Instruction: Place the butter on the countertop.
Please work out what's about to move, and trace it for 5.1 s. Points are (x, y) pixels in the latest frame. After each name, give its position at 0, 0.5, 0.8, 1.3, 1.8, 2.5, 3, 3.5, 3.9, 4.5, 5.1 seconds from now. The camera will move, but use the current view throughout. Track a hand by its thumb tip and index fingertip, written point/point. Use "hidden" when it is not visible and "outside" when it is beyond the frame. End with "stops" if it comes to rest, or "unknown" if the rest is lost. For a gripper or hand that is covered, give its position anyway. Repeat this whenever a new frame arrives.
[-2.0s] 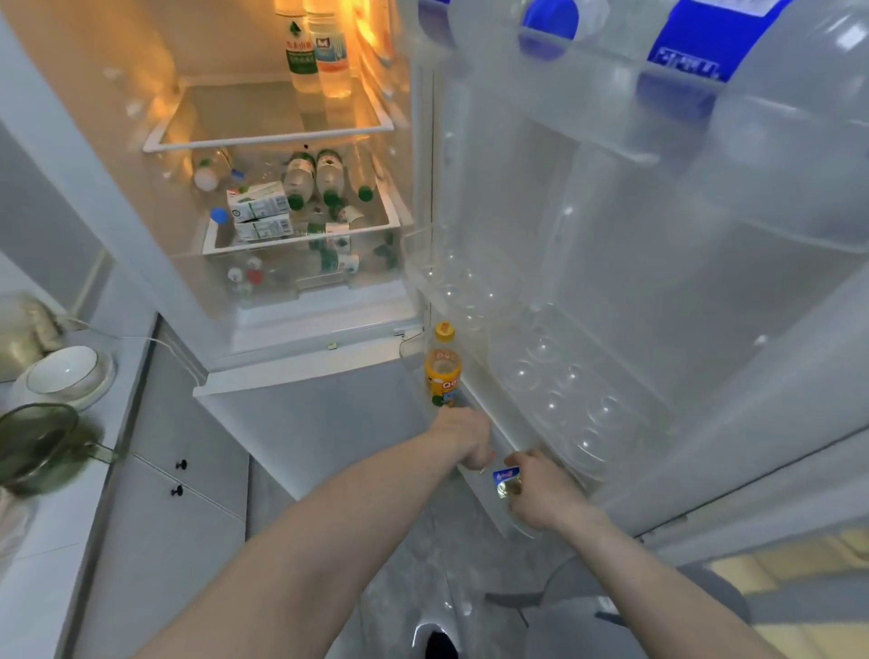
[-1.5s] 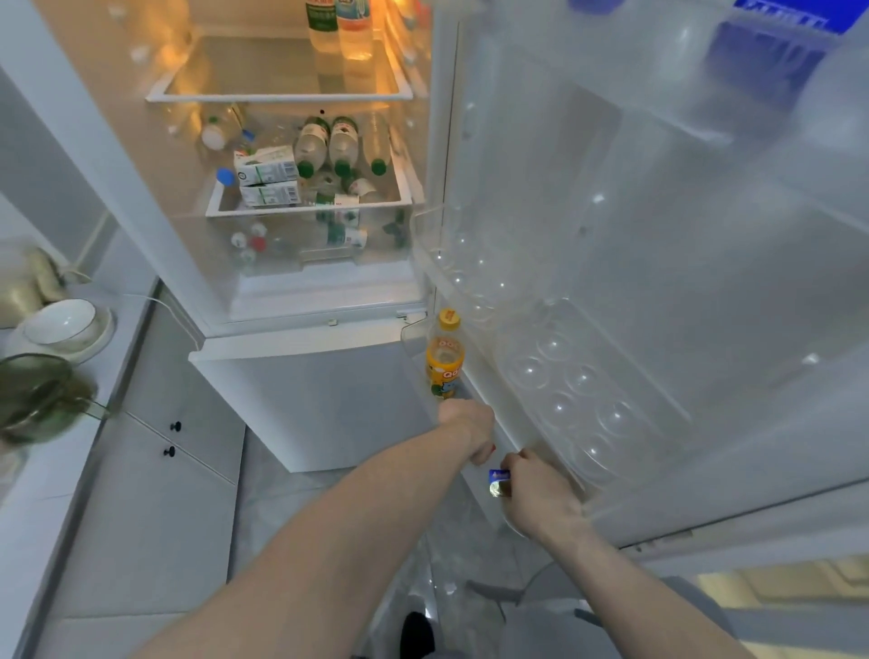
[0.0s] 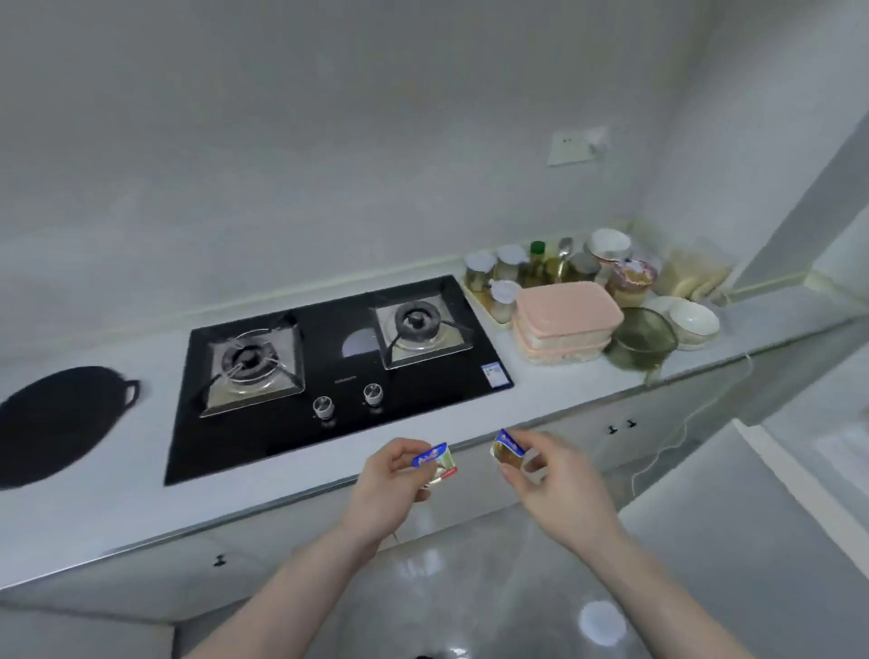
butter packet with blue and gold lid: (436, 465) (179, 524) outside outside outside outside outside outside outside hidden hidden
butter packet with blue and gold lid: (508, 448) (247, 466) (27, 524) outside outside outside outside outside outside hidden hidden
left hand: (431, 466)/(433, 456) (195, 523)/(194, 506) (7, 579)/(3, 564) outside outside outside outside outside outside (283, 514)/(300, 500) (594, 628)/(633, 634)
right hand: (501, 463)/(504, 446) (278, 474)/(280, 450) (108, 521)/(111, 486) outside outside outside outside outside (71, 470)/(88, 445) (368, 609)/(399, 567) outside

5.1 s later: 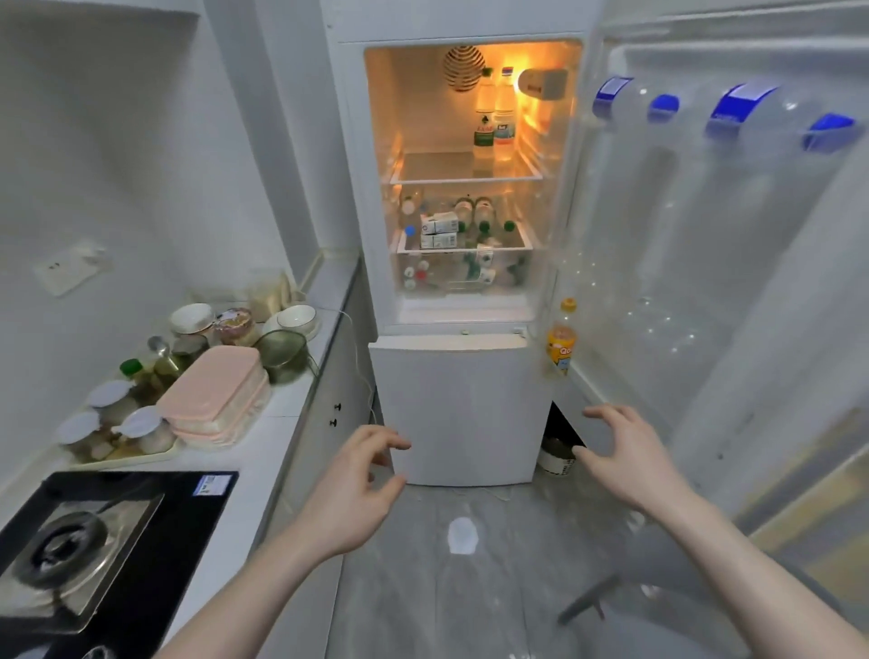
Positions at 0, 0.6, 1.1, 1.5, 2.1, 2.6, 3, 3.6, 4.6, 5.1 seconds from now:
white refrigerator door: (706, 272) (706, 272) (657, 260) (555, 265) (430, 201) (426, 172) (420, 158) (438, 157) (438, 157) hidden
left hand: (403, 473)/(413, 450) (429, 438)/(432, 415) (376, 433)/(382, 410) (300, 430)/(305, 406) (202, 414)/(204, 392) (243, 332)/(243, 314) (278, 276)/(274, 257) (297, 251)/(291, 234) (172, 362)/(163, 339) outside
right hand: (577, 451)/(584, 416) (577, 426)/(588, 406) (530, 452)/(547, 437) (397, 419)/(411, 393) (317, 342)/(334, 303) (332, 296)/(327, 258) (343, 256)/(329, 240) (365, 231)/(350, 220) (265, 302)/(243, 282) (83, 481)/(25, 478)

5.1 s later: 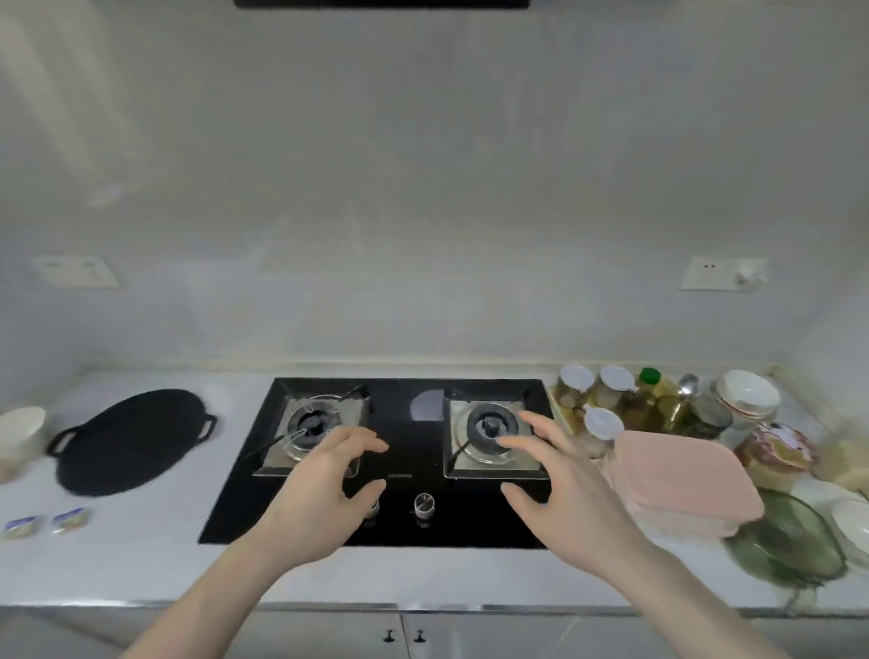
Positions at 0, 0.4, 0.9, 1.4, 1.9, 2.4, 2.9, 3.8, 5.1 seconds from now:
brown egg: hidden outside outside outside outside outside outside outside (129, 405)
pale brown egg: (5, 470) (5, 470) (5, 470) (5, 470) (5, 470) (5, 470) (5, 470) outside (189, 404)
left hand: (380, 482)/(389, 451) (175, 601)/(178, 562) outside outside outside outside outside outside (121, 408)/(129, 389)
right hand: (507, 482)/(496, 439) (319, 530)/(303, 490) (51, 621)/(44, 580) outside outside outside outside outside (165, 403)/(183, 394)

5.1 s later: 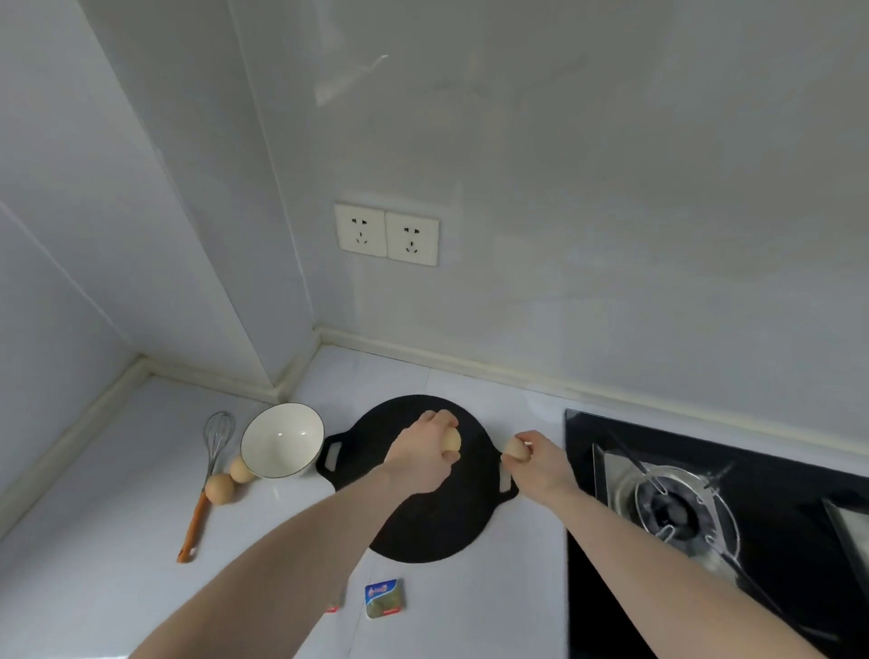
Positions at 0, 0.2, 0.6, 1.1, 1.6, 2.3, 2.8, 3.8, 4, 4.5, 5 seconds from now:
brown egg: (449, 439) (463, 425) (471, 402) (478, 396) (477, 392) (470, 392) stops
pale brown egg: (516, 450) (526, 437) (520, 417) (507, 403) (494, 394) stops
brown egg: (220, 488) (220, 488) (220, 488) (220, 488) (220, 488) (220, 488) (220, 488) (232, 502) (237, 525) (219, 567) (213, 584)
brown egg: (240, 470) (240, 470) (240, 470) (240, 470) (240, 470) (240, 470) (240, 470) (254, 491) (264, 512) (243, 570) (266, 578)
left hand: (454, 450)/(454, 420) (466, 434)/(466, 406) (470, 410)/(470, 385) (473, 406)/(475, 382) (468, 401)/(474, 377) (448, 424)/(459, 396) (274, 538)/(287, 515) (237, 496)/(248, 481) (240, 516)/(257, 504) (219, 569)/(228, 549) (205, 597)/(220, 567)
right hand: (507, 453)/(517, 437) (518, 440)/(530, 427) (513, 421)/(523, 412) (504, 402)/(507, 400) (497, 399)/(497, 405) (492, 406)/(503, 388) (359, 506)/(350, 482) (304, 533)/(295, 510) (280, 540)/(279, 502) (253, 570)/(250, 529) (271, 591)/(269, 555)

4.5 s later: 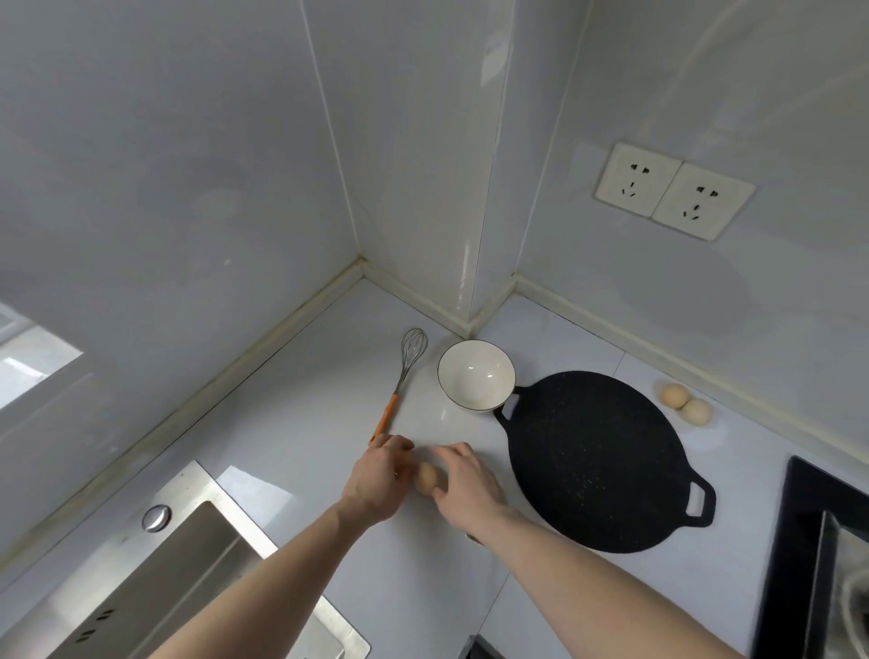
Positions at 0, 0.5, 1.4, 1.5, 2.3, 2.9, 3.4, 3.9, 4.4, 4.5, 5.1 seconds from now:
brown egg: (403, 465) (399, 477) (632, 447) (649, 447) (708, 444) (707, 439) (711, 427) (711, 429) stops
brown egg: (426, 477) (444, 493) (727, 497) (739, 497) (764, 481) (748, 458) (737, 442) (739, 445) (750, 452) stops
left hand: (404, 466)/(410, 452) (391, 485)/(404, 465) (649, 462)/(630, 433) (667, 457)/(647, 434) (716, 451)/(699, 434) (714, 446)/(697, 433) (711, 432)/(696, 425) (704, 440)/(696, 427) (605, 459)/(617, 446) (549, 470)/(559, 458) (471, 551)/(484, 506)
right hand: (435, 481)/(434, 444) (445, 505)/(446, 473) (720, 503)/(736, 485) (734, 500)/(750, 482) (767, 484)/(777, 467) (747, 462)/(757, 445) (748, 452)/(754, 429) (753, 460)/(756, 435) (709, 500)/(710, 466) (679, 513)/(680, 480) (550, 583)/(551, 532)

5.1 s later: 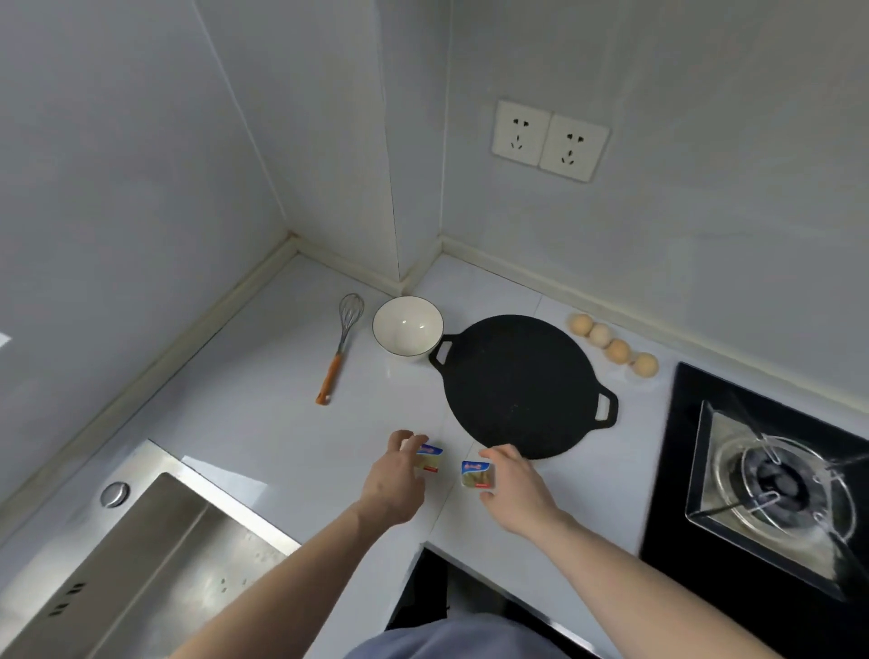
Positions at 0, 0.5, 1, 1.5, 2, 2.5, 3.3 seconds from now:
butter packet with blue and gold lid: (428, 458) (427, 466) (431, 471) (494, 415) (606, 378) (625, 374) (619, 379)
butter packet with blue and gold lid: (477, 474) (475, 475) (475, 478) (560, 447) (657, 406) (659, 398) (645, 397)
left hand: (413, 474)/(423, 436) (414, 478)/(424, 449) (419, 479)/(429, 451) (493, 421)/(490, 398) (593, 382)/(596, 370) (605, 374)/(612, 367) (594, 389)/(603, 381)
right hand: (482, 488)/(482, 449) (475, 490)/(479, 455) (478, 489)/(482, 463) (563, 457)/(566, 442) (655, 416)/(656, 411) (665, 404)/(663, 404) (654, 398)/(649, 374)

